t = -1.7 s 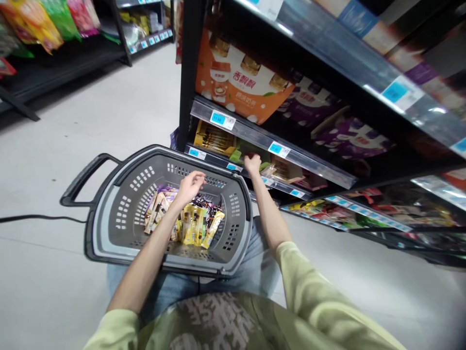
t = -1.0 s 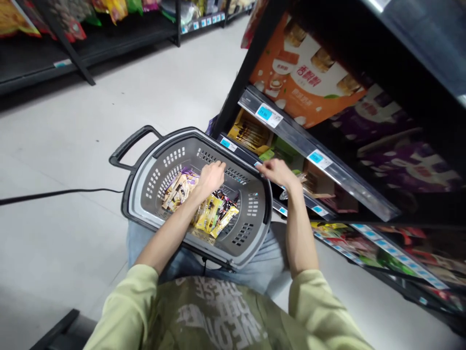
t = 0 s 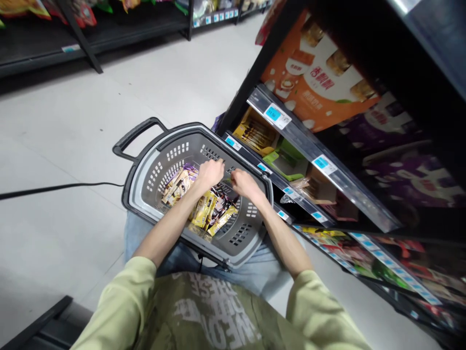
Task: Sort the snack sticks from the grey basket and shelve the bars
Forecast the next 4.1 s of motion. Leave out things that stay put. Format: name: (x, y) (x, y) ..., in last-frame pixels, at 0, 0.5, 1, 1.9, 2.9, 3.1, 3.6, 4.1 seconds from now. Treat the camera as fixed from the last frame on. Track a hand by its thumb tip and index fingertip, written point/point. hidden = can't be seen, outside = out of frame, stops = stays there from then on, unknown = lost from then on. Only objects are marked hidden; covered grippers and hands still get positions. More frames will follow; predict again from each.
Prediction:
green snack stick packet: hidden (226, 175) (233, 162) (245, 163) (242, 158) (240, 155) (245, 160) (242, 161)
left hand: (224, 165)/(222, 168) (232, 163)/(226, 161) (233, 159)/(229, 152) (241, 180)/(238, 174) (239, 172)/(234, 173) (239, 168)/(233, 171) (242, 172)/(239, 171) (239, 166)/(237, 165)
right hand: (233, 183)/(231, 183) (229, 186)/(223, 185) (240, 171)/(243, 182) (253, 157)/(255, 154) (242, 165)/(245, 161) (239, 169)/(239, 166) (239, 168)/(243, 163) (241, 164)/(242, 163)

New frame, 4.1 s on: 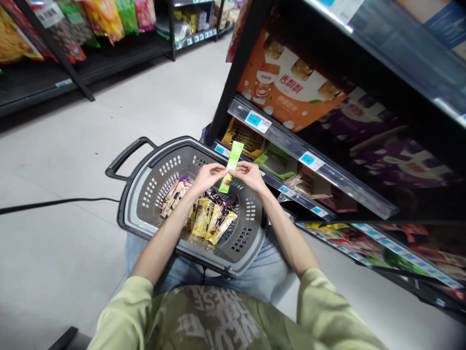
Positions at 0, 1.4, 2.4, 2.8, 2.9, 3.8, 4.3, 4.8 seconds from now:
green snack stick packet: (232, 167) (228, 172) (225, 172) (228, 171) (228, 171) (225, 176) (225, 172) (232, 160)
right hand: (230, 171)/(232, 169) (229, 172)/(232, 165) (227, 171)/(233, 151) (226, 170)/(236, 155) (226, 171)/(236, 157) (226, 169)/(230, 177) (225, 171)/(228, 167) (229, 168)/(233, 162)

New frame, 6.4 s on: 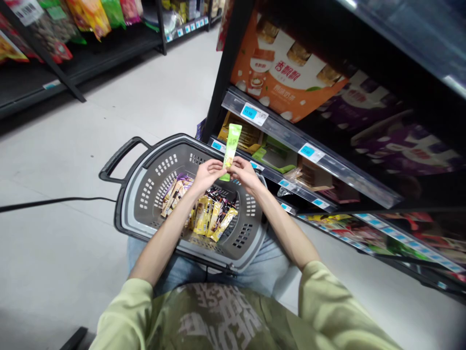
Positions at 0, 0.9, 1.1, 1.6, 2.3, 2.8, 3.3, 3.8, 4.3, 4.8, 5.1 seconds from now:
green snack stick packet: (231, 152) (226, 152) (226, 151) (226, 148) (220, 151) (226, 156) stops
left hand: (230, 173)/(223, 166) (227, 173)/(214, 171) (228, 172)/(213, 171) (228, 170)/(217, 168) (222, 168)/(216, 159) (224, 171)/(216, 164) (225, 173)/(213, 165) (226, 174)/(215, 166) (228, 172)/(222, 167) stops

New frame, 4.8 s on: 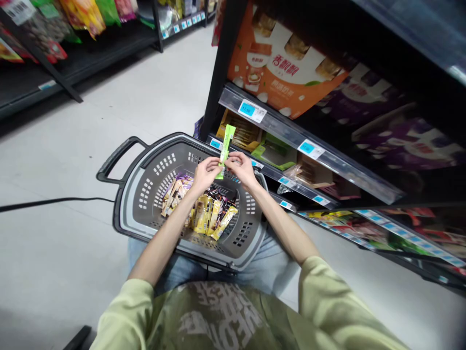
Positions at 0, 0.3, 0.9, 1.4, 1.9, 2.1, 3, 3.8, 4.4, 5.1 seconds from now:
left hand: (223, 168)/(221, 162) (223, 168)/(222, 163) (223, 169)/(223, 164) (223, 165)/(218, 159) (211, 155)/(205, 150) (210, 157)/(204, 151) (210, 155)/(200, 154) (206, 156)/(198, 151) (213, 155)/(206, 152) (212, 160)/(206, 154)

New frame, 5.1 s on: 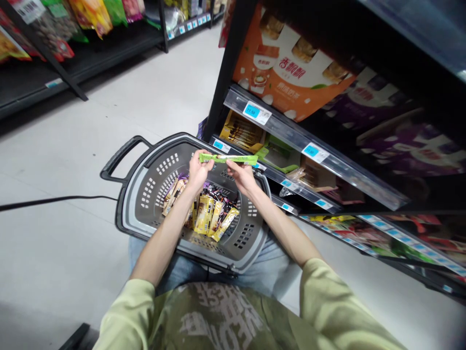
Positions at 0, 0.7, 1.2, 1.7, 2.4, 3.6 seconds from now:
green snack stick packet: (229, 159) (238, 164) (238, 165) (237, 165) (239, 164) (227, 161)
left hand: (215, 161)/(209, 155) (225, 166)/(213, 157) (225, 166)/(219, 160) (223, 165)/(216, 159) (223, 165)/(216, 160) (225, 162)/(221, 161)

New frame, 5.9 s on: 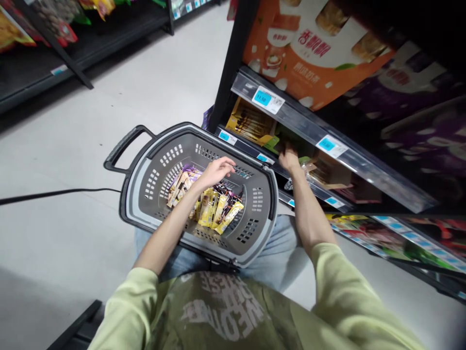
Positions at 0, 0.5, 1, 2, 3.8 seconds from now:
yellow snack stick packet: hidden hidden hidden (244, 155) (255, 148)
left hand: (231, 169)/(235, 167) (220, 156)/(223, 154) (222, 157)/(225, 155) (234, 162)/(240, 172) (183, 211)/(188, 208)
right hand: (282, 152)/(284, 143) (252, 173)/(251, 173) (220, 203)/(214, 193) (258, 139)/(257, 138) (280, 120)/(262, 123)

